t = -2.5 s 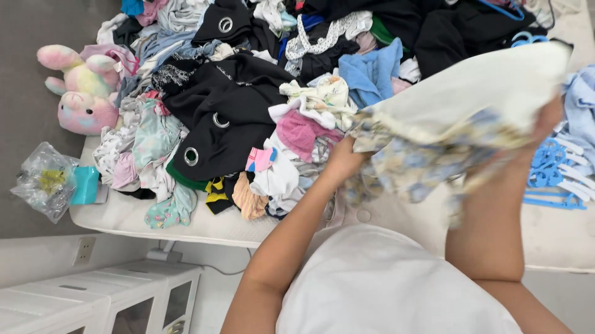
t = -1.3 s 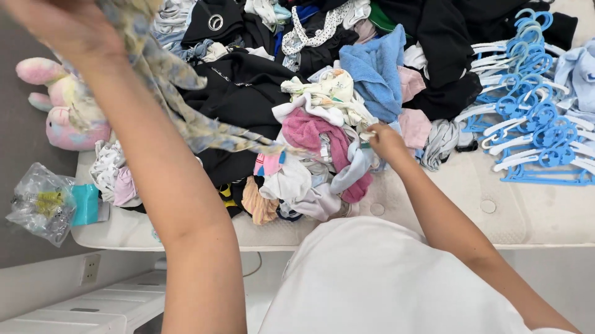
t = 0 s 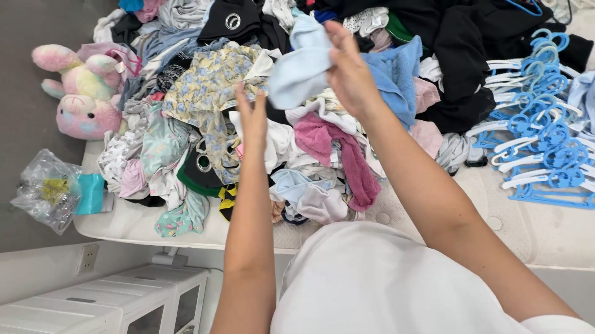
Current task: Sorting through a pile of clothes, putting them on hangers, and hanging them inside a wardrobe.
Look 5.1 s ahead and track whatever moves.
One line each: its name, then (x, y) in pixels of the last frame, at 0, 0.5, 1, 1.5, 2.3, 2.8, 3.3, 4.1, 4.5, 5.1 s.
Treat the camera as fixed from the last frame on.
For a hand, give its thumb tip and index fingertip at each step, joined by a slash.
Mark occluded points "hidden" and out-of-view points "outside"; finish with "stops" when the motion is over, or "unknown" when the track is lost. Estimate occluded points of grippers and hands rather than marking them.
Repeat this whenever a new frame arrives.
light blue baby bib: (301, 67) (323, 150) (412, 178) stops
white printed baby shirt with teal collar: (327, 98) (327, 98) (327, 98) (340, 95) (426, 150) (457, 188) (464, 204) (470, 213) (474, 220) (492, 216)
white sock with dark logo: (325, 113) (325, 113) (318, 114) (320, 129) (306, 122) stops
left hand: (262, 92)/(240, 80) (292, 140)/(301, 137) (333, 137)/(335, 135) (322, 157)/(321, 154) (364, 140)/(369, 129) (448, 174)/(451, 147) (398, 206)/(387, 192) (455, 216)/(446, 216) (447, 210)/(454, 206) (488, 188)/(484, 178)
right hand: (333, 51)/(329, 26) (379, 109)/(370, 109) (372, 160)/(370, 153) (360, 120)/(357, 114) (514, 107)/(513, 92) (448, 171)/(426, 172) (498, 171)/(478, 168) (463, 216)/(451, 203) (466, 210)/(465, 203) (520, 207)/(519, 196)

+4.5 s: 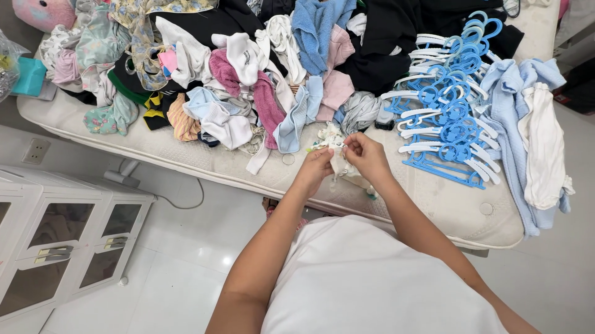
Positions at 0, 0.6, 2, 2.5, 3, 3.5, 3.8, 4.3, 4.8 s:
white printed baby shirt with teal collar: (337, 153) (338, 143) (375, 128) (390, 127) (363, 142) (331, 148) (347, 140) (334, 137) (354, 132)
left hand: (332, 150)/(341, 149) (362, 130)/(365, 124) (325, 131)/(317, 122) (351, 155)/(342, 145) (360, 149)/(370, 152) (352, 152)/(360, 146) (337, 155)/(342, 138) (241, 73)/(223, 52) (341, 137)/(338, 137)
right hand: (344, 151)/(345, 145) (377, 148)/(376, 137) (419, 119)/(391, 111) (410, 125)/(408, 107) (351, 150)/(345, 142) (330, 165)/(321, 159) (359, 147)/(366, 139) (369, 160)/(370, 158) (378, 131)/(361, 126)

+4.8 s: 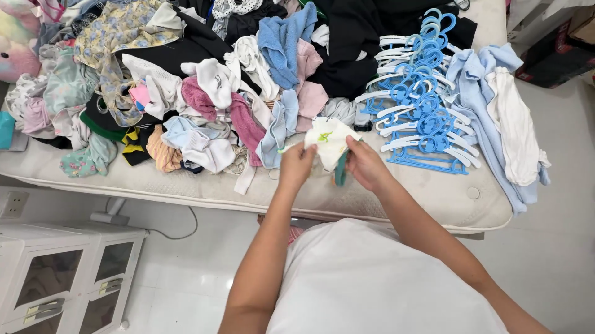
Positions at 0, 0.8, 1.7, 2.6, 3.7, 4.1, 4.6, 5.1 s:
white printed baby shirt with teal collar: (329, 141) (353, 136) (318, 170) (369, 164) (285, 166) (287, 116) (300, 92) (348, 159)
left hand: (318, 147)/(315, 148) (336, 153)/(343, 148) (332, 156)/(338, 148) (195, 126)/(193, 125) (301, 132)/(305, 134) (277, 115)/(269, 116) (283, 66)/(295, 45) (339, 113)/(345, 118)
right hand: (351, 137)/(335, 134) (327, 154)/(324, 119) (331, 175)/(329, 142) (383, 143)/(376, 153) (297, 150)/(297, 146) (305, 134)/(317, 136) (320, 111)/(326, 106) (387, 139)/(389, 136)

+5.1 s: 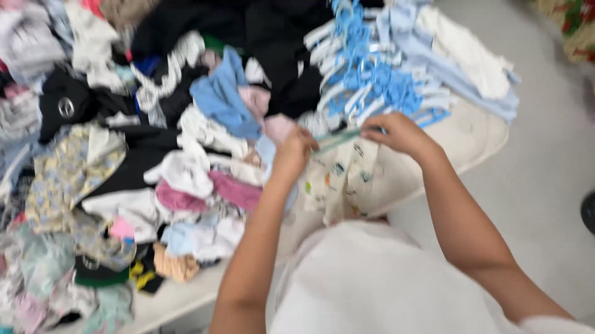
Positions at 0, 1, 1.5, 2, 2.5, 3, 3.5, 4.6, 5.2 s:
white printed baby shirt with teal collar: (342, 176) (384, 114) (381, 119) (379, 119) (378, 118) (378, 120) (378, 118) (377, 44) (376, 47)
blue and white plastic hanger: hidden (400, 95) (406, 103) (398, 102) (398, 100) (391, 85) (381, 65) (415, 36) (409, 38)
left hand: (308, 142)/(316, 143) (367, 121)/(373, 113) (358, 122)/(363, 117) (356, 123)/(360, 116) (354, 128)/(359, 119) (352, 126)/(356, 115) (356, 123)/(358, 110) (400, 59)/(375, 47) (414, 55)/(406, 51)
right hand: (364, 137)/(363, 133) (415, 93)/(413, 85) (413, 111)/(412, 98) (401, 98)/(401, 85) (390, 101)/(394, 99) (394, 73)/(392, 68) (399, 48)/(396, 50) (426, 28)/(413, 23) (419, 41)/(407, 36)

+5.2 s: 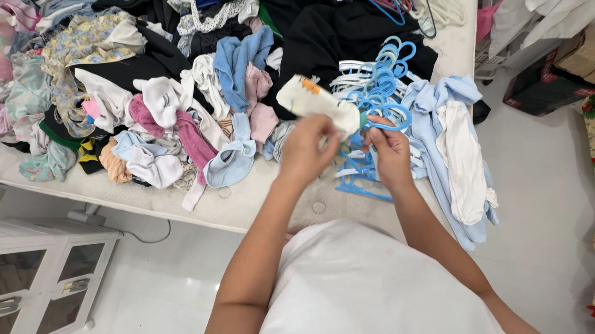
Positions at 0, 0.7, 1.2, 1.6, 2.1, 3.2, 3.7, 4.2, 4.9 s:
white printed baby shirt with teal collar: (321, 107) (331, 121) (329, 140) (317, 128) (335, 149) (336, 150) (326, 150) (342, 139) (307, 170)
blue and white plastic hanger: (367, 122) (392, 117) (366, 109) (372, 97) (319, 105) (337, 104) (343, 123) (364, 111) (304, 138)
left hand: (337, 135)/(329, 127) (229, 93)/(221, 84) (336, 111)/(334, 104) (331, 101)/(325, 94) (285, 112)/(278, 107) (306, 117)/(304, 113) (303, 123)/(304, 120) (282, 132)/(278, 124) (286, 152)/(281, 146)
right hand: (373, 131)/(368, 119) (409, 119)/(400, 111) (381, 117)/(383, 99) (350, 144)/(342, 129) (400, 135)/(405, 131) (348, 149)/(353, 144) (350, 136)/(351, 126) (382, 110)/(379, 102) (311, 130)/(309, 124)

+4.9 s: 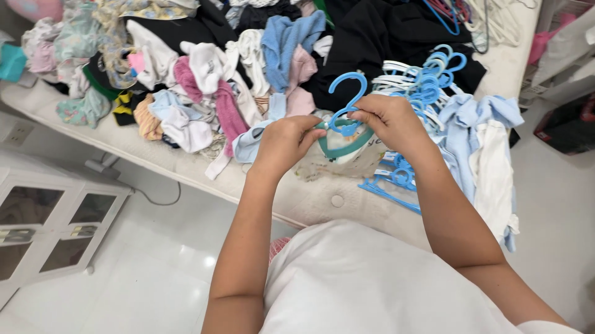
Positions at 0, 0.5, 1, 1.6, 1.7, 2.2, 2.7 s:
white printed baby shirt with teal collar: (342, 156) (209, 177) (33, 275) outside outside outside outside
blue and white plastic hanger: (346, 122) (173, 167) (5, 241) outside outside outside outside
left hand: (326, 133)/(321, 127) (139, 193)/(137, 187) outside outside outside outside outside
right hand: (354, 116)/(353, 110) (269, 112)/(267, 108) (75, 207)/(61, 198) outside outside outside outside

